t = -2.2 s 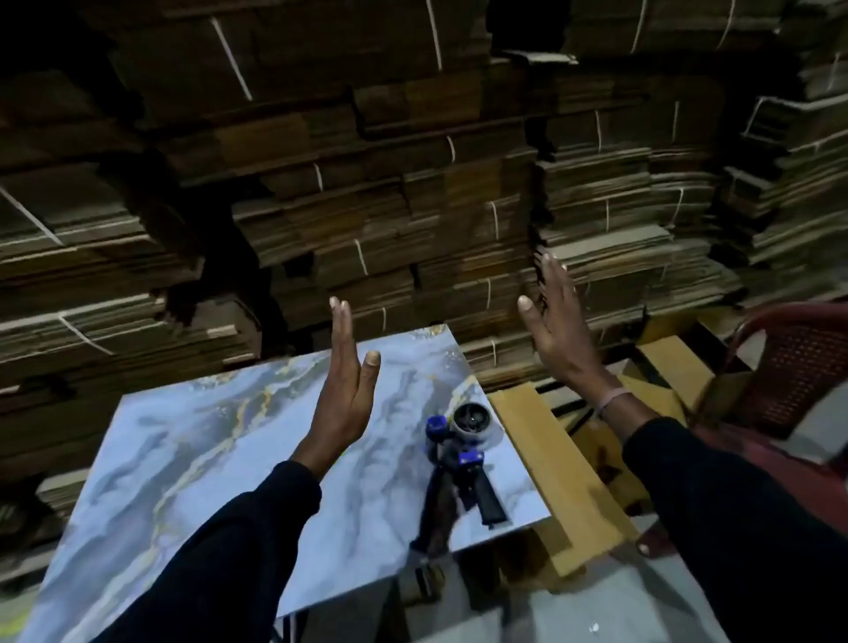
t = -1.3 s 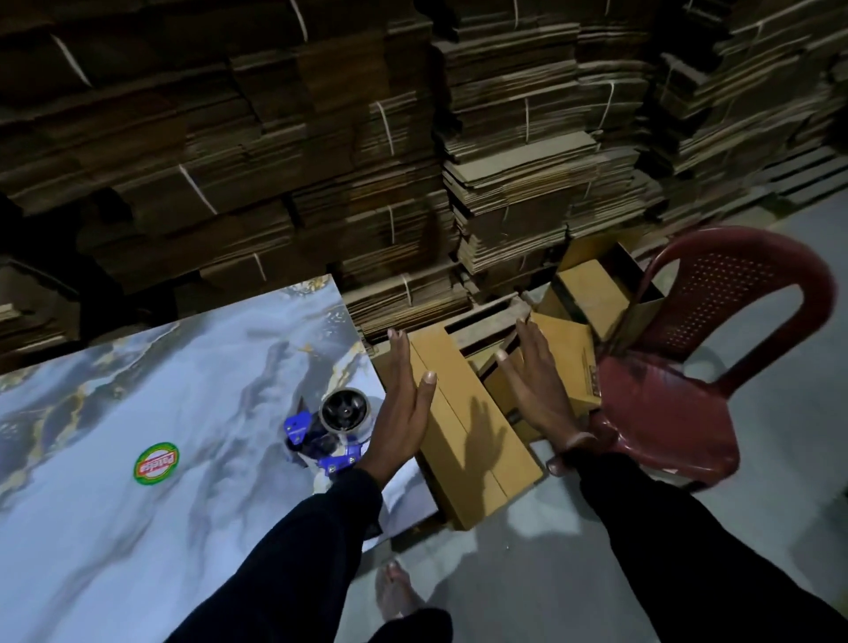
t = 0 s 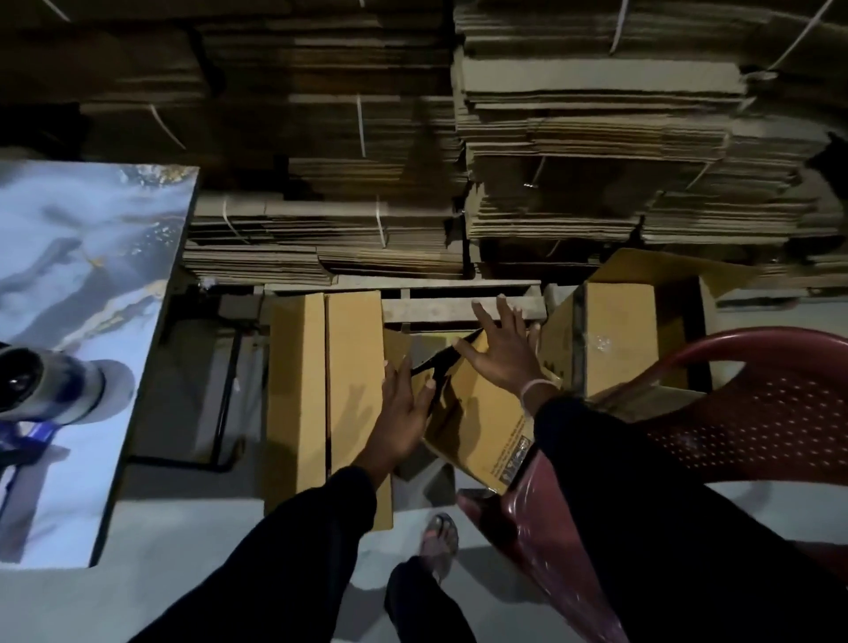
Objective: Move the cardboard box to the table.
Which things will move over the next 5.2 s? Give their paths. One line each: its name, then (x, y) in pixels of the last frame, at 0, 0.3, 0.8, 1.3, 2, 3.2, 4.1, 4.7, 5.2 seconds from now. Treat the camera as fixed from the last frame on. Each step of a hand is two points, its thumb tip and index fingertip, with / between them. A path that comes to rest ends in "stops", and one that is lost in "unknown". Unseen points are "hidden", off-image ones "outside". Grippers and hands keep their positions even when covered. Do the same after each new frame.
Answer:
brown Crompton cardboard box: (485, 418) (485, 418) (475, 418) (482, 427) (459, 356) outside outside outside outside
left hand: (433, 380)/(407, 355) (417, 388)/(398, 400) (422, 410)/(461, 414) (427, 402)/(453, 409) (379, 312)/(395, 326) unknown
right hand: (454, 340)/(475, 303) (446, 334)/(462, 308) (452, 339)/(471, 330) (485, 344)/(509, 348) (559, 312)/(586, 314) unknown

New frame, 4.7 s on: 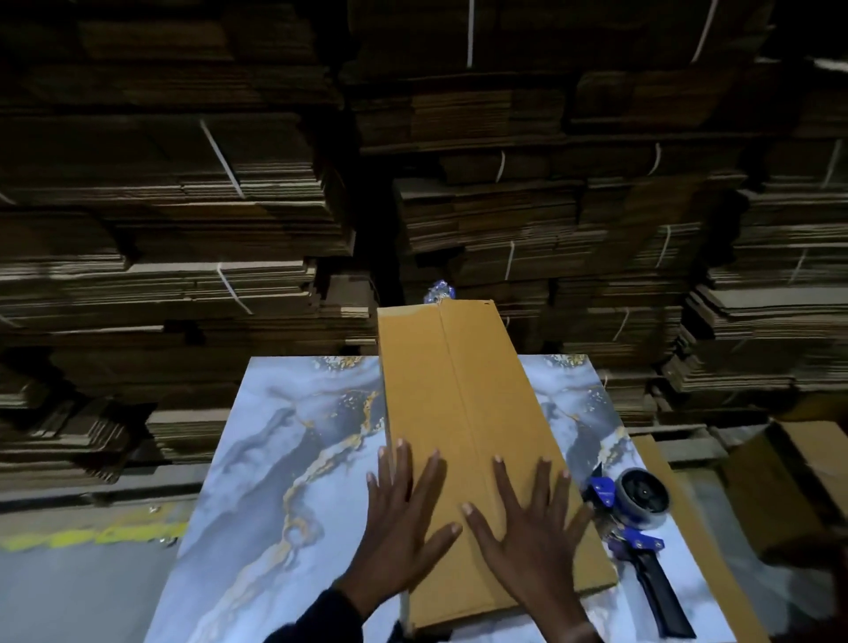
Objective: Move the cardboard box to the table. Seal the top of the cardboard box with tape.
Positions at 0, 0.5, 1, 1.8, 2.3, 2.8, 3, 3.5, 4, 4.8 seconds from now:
blue and black tape dispenser: (636, 530) (636, 530) (636, 530) (636, 530) (636, 530) (636, 530) (636, 530) (629, 520) (629, 507) (583, 365)
left hand: (460, 523)/(433, 453) (469, 449)/(461, 409) (473, 452)/(469, 417) (461, 324)/(452, 303) (460, 314)/(449, 293) (483, 408)/(478, 376) (506, 466)/(500, 425) (524, 497)/(518, 451) (525, 497)/(519, 450) (509, 465)/(506, 425)
right hand: (471, 504)/(505, 455) (478, 472)/(489, 424) (484, 461)/(492, 415) (458, 397)/(474, 364) (456, 399)/(473, 363) (479, 444)/(496, 401) (514, 480)/(528, 433) (645, 571)/(678, 572) (622, 556)/(631, 566) (579, 402)/(585, 407)

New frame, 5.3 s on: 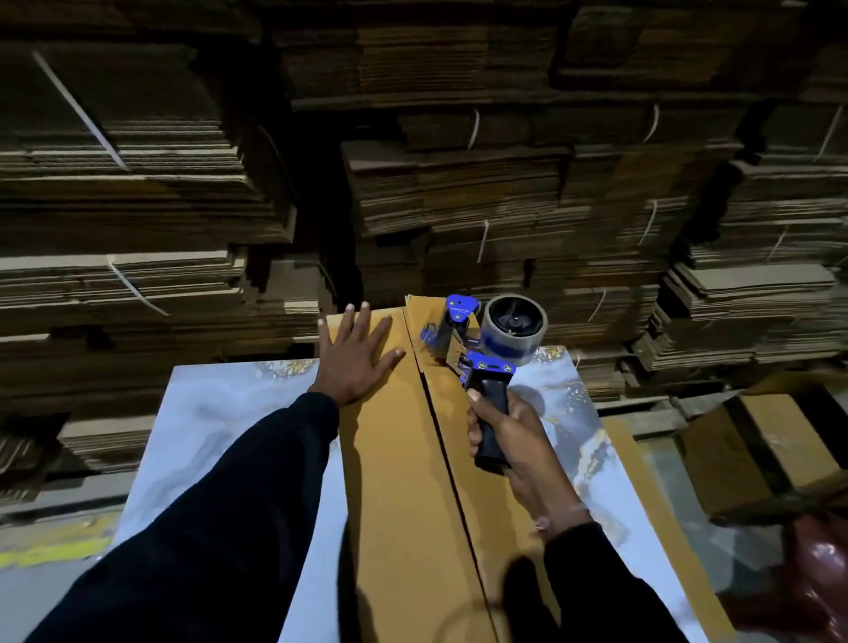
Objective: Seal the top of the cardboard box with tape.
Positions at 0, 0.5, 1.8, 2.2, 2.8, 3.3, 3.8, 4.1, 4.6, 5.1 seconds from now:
blue and black tape dispenser: (488, 355) (471, 325) (471, 306) (469, 306) (455, 313) (453, 317) (453, 316) (448, 326) (440, 342) (419, 342)
left hand: (399, 347)/(386, 314) (377, 351)/(361, 328) (404, 317)/(396, 319) (389, 287)/(392, 271) (373, 321)/(383, 311) (381, 329)/(380, 333) (388, 343)/(394, 327) (373, 338)/(392, 323) (369, 325)/(388, 326) (382, 337)/(386, 342)
right hand: (467, 396)/(474, 398) (445, 357)/(453, 363) (450, 341)/(451, 331) (447, 341)/(453, 331) (435, 350)/(444, 351) (433, 358)/(440, 357) (430, 359)/(441, 354) (431, 373)/(443, 371) (428, 397)/(441, 386) (418, 386)/(422, 381)

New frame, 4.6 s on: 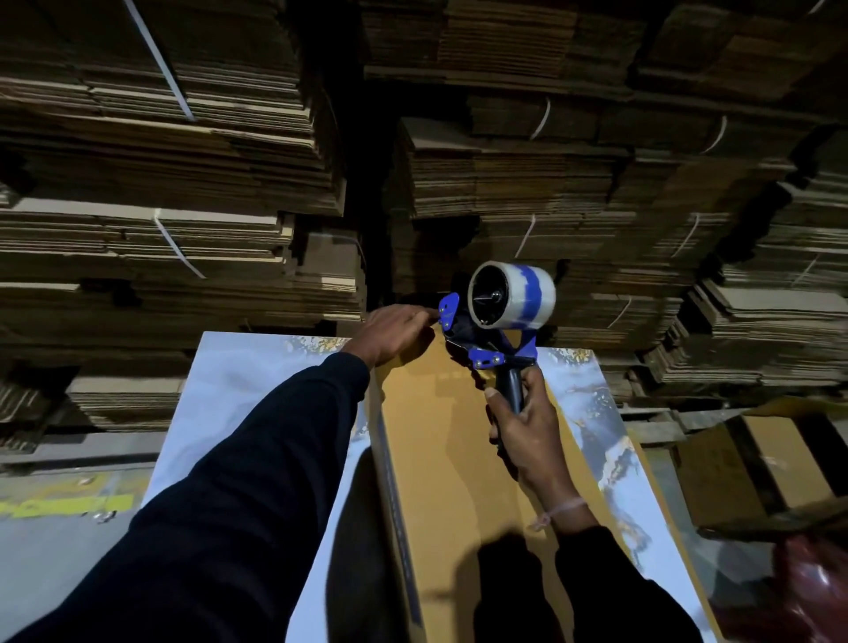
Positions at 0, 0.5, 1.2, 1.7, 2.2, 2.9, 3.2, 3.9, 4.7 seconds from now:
blue and black tape dispenser: (498, 334) (477, 333) (469, 332) (469, 337) (485, 375) (494, 399) (492, 401) (492, 399) (495, 412)
left hand: (426, 310)/(438, 312) (430, 323)/(434, 329) (421, 323)/(426, 315) (422, 324)/(428, 316) (439, 316)/(436, 314) (458, 324)/(438, 327) (456, 319)/(435, 337) (439, 375)/(461, 341) (444, 352)/(459, 321)
right hand: (490, 389)/(504, 379) (482, 377)/(482, 372) (471, 378)/(473, 384) (476, 390)/(481, 397) (494, 429)/(494, 430) (499, 460)/(507, 455) (496, 464)/(502, 455) (498, 463)/(503, 459) (500, 478)/(504, 469)

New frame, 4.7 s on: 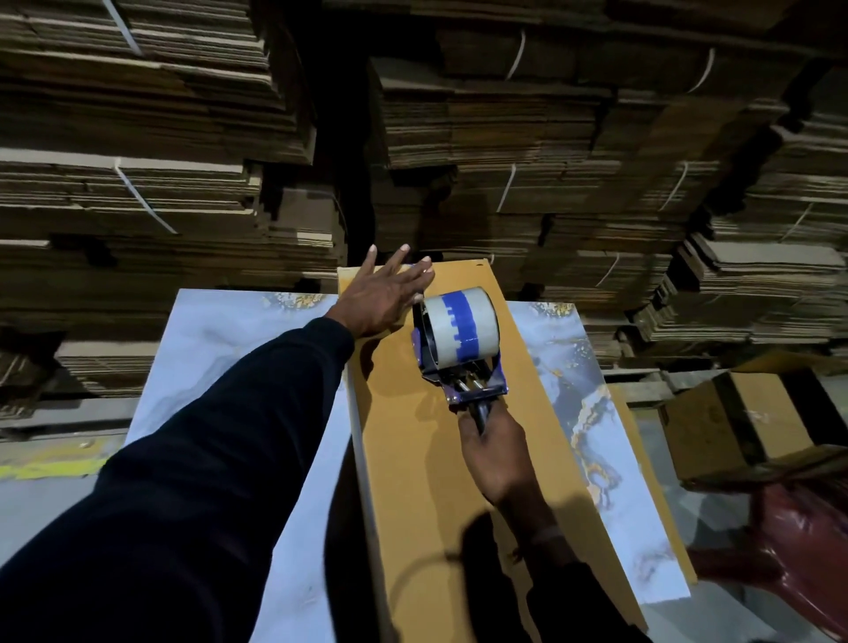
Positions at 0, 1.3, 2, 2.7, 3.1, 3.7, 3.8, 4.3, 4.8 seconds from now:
brown Crompton cardboard box: (461, 427) (456, 412) (453, 412) (456, 415) (458, 422) (442, 380) (442, 379) (441, 382) (447, 393)
blue and black tape dispenser: (460, 353) (478, 389) (481, 400) (504, 468) (510, 476) (484, 409) (483, 409) (501, 457) (515, 492)
left hand: (413, 298)/(430, 268) (421, 299)/(436, 275) (430, 376)/(453, 352) (438, 377)/(455, 349) (442, 415)/(471, 387) (426, 384)/(450, 364) (425, 384)/(447, 369) (440, 386)/(459, 356) (456, 453)/(479, 428)
right hand: (463, 414)/(470, 408) (483, 455)/(492, 444) (487, 469)/(493, 455) (514, 555)/(521, 544) (515, 562)/(520, 549) (492, 481)/(497, 475) (492, 479)/(498, 472) (512, 540)/(516, 535) (524, 583)/(529, 558)

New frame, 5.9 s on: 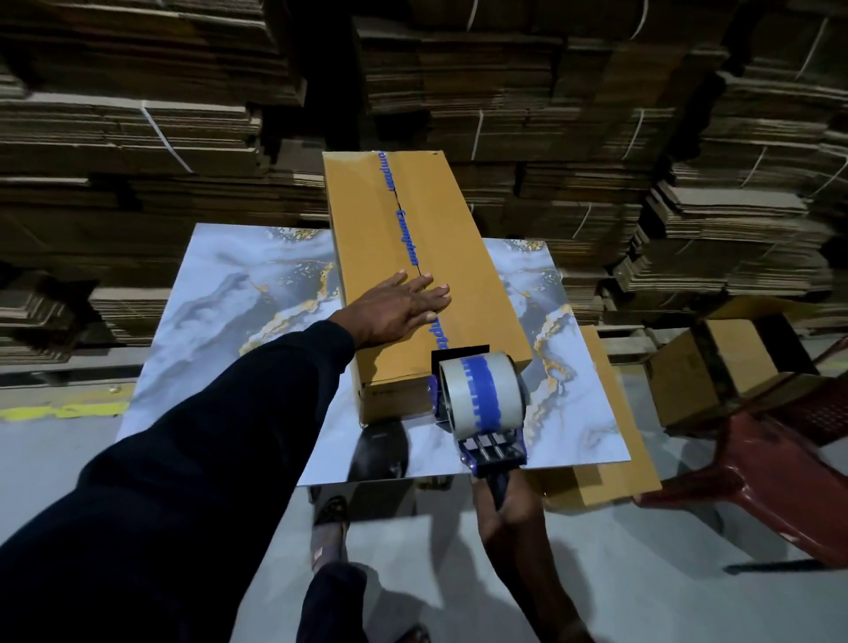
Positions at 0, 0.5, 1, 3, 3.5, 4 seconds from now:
blue and black tape dispenser: (480, 411) (478, 421) (477, 452) hidden hidden (460, 423)
left hand: (434, 315)/(447, 296) (450, 352)/(466, 329) (451, 352)/(466, 329) (445, 338)/(461, 316) stops
right hand: (476, 484)/(482, 485) (463, 481)/(466, 477) (466, 519)/(464, 491) unknown

